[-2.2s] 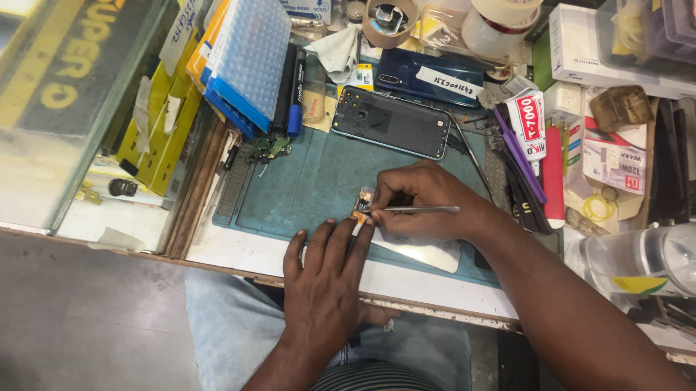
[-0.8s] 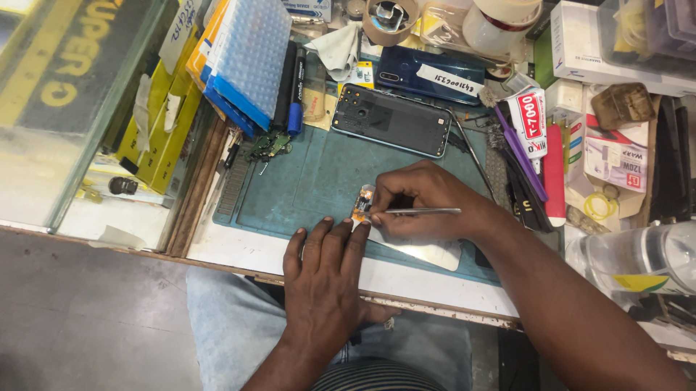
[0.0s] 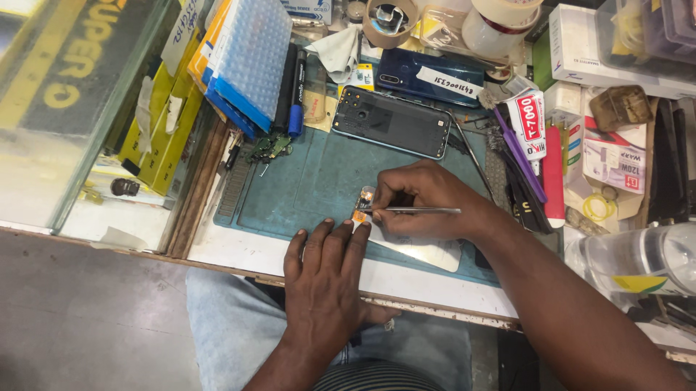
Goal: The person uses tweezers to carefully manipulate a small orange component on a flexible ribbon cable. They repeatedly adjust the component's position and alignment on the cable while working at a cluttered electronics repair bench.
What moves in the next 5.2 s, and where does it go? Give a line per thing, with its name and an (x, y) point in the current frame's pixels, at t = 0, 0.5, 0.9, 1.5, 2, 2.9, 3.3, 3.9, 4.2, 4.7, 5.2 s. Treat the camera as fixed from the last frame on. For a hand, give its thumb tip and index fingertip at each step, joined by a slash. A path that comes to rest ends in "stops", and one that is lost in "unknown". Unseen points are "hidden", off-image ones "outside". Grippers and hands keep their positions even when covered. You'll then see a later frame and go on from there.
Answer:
metal tweezers: (415, 210) (413, 212) (416, 207) (416, 206) (430, 188) (427, 172) (432, 174) (429, 185) (427, 186) (431, 177) (428, 185)
right hand: (380, 219)/(386, 211) (378, 222)/(384, 213) (380, 218)/(388, 209) (379, 218)/(388, 208) (393, 200)/(403, 193) (401, 199)/(394, 183) (406, 202)/(399, 190) (408, 215)/(400, 210) (406, 218)/(401, 213) (409, 205)/(404, 197) (407, 218)/(402, 211)

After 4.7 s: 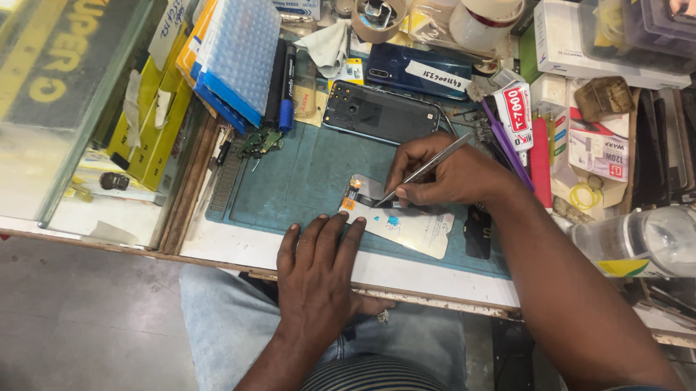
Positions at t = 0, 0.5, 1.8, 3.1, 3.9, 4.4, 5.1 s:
metal tweezers: (422, 171) (419, 178) (415, 158) (413, 165) (406, 182) stops
right hand: (401, 199)/(396, 191) (400, 211)/(394, 205) (386, 180)/(390, 174) (383, 191)/(382, 180) (380, 202)/(378, 196) stops

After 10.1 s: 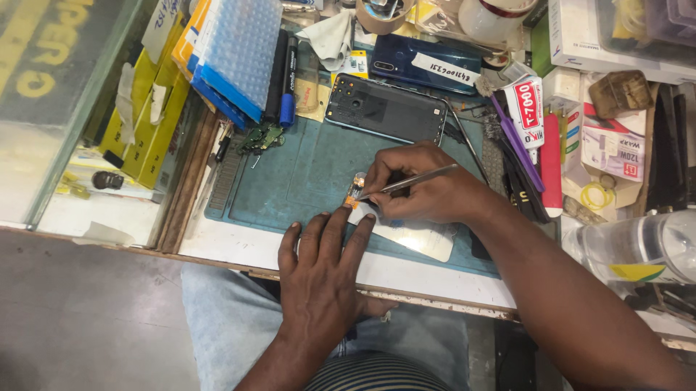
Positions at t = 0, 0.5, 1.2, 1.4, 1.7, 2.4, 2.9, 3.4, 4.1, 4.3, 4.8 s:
metal tweezers: (408, 181) (409, 181) (407, 179) (410, 182) (413, 179) (408, 181) (408, 178) (403, 185) (411, 166) (408, 164) (370, 181)
left hand: (391, 315)/(364, 220) (391, 314)/(365, 220) (389, 316)/(365, 220) (388, 315)/(363, 220) (387, 315)/(364, 220) (390, 311)/(364, 218) (387, 291)/(367, 214) (390, 282)/(366, 207) (375, 232)/(351, 184) (367, 198)/(348, 169) (373, 210)/(355, 180)
right hand: (377, 202)/(381, 194) (376, 204)/(386, 195) (375, 202)/(384, 193) (378, 203)/(385, 195) (377, 204)/(385, 195) (375, 203)/(384, 195) (373, 198)/(378, 188) (370, 202)/(364, 175) (380, 170)/(382, 158) (379, 164)/(379, 146) (382, 176)/(370, 158)

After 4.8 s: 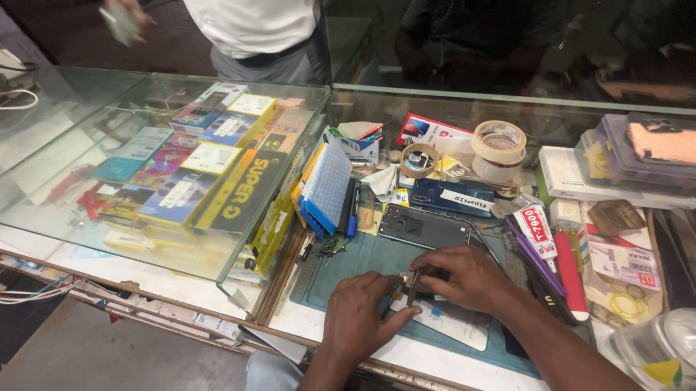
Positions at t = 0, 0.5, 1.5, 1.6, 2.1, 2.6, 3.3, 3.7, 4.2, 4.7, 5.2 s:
metal tweezers: (414, 287) (443, 281) (446, 279) (445, 278) (445, 281) (447, 281) (444, 285) stops
left hand: (417, 311)/(400, 283) (411, 315)/(401, 288) (311, 40)/(275, 60) (349, 106)/(310, 120) (401, 292)/(388, 281) stops
right hand: (424, 282)/(413, 266) (414, 285)/(417, 278) (414, 283)/(415, 276) (414, 284)/(415, 276) (415, 286)/(416, 277) stops

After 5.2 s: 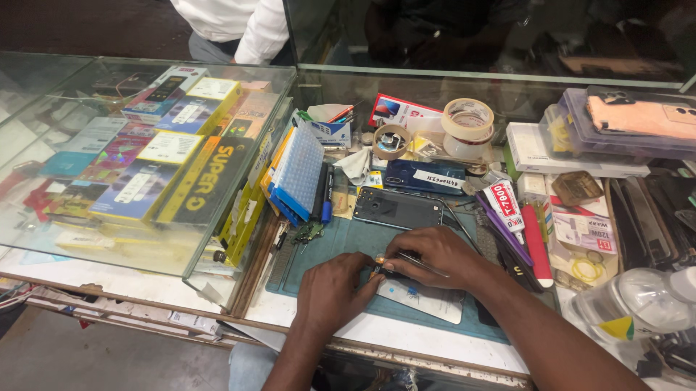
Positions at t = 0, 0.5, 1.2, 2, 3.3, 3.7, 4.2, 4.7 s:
metal tweezers: (420, 264) (424, 249) (419, 262) (418, 258) (430, 249) (430, 251) (423, 246) (404, 253)
left hand: (381, 278)/(368, 266) (381, 281)/(368, 268) (382, 282)/(370, 268) (378, 276)/(368, 266) (386, 301)/(377, 272) (387, 301)/(378, 272) (370, 236)/(348, 184) (401, 216)/(372, 209)
right hand: (389, 269)/(392, 260) (391, 251)/(388, 242) (387, 262)/(386, 248) (393, 252)/(386, 241) (404, 266)/(401, 262) (406, 268)/(401, 265) (403, 263)/(399, 257) (393, 264)/(391, 259)

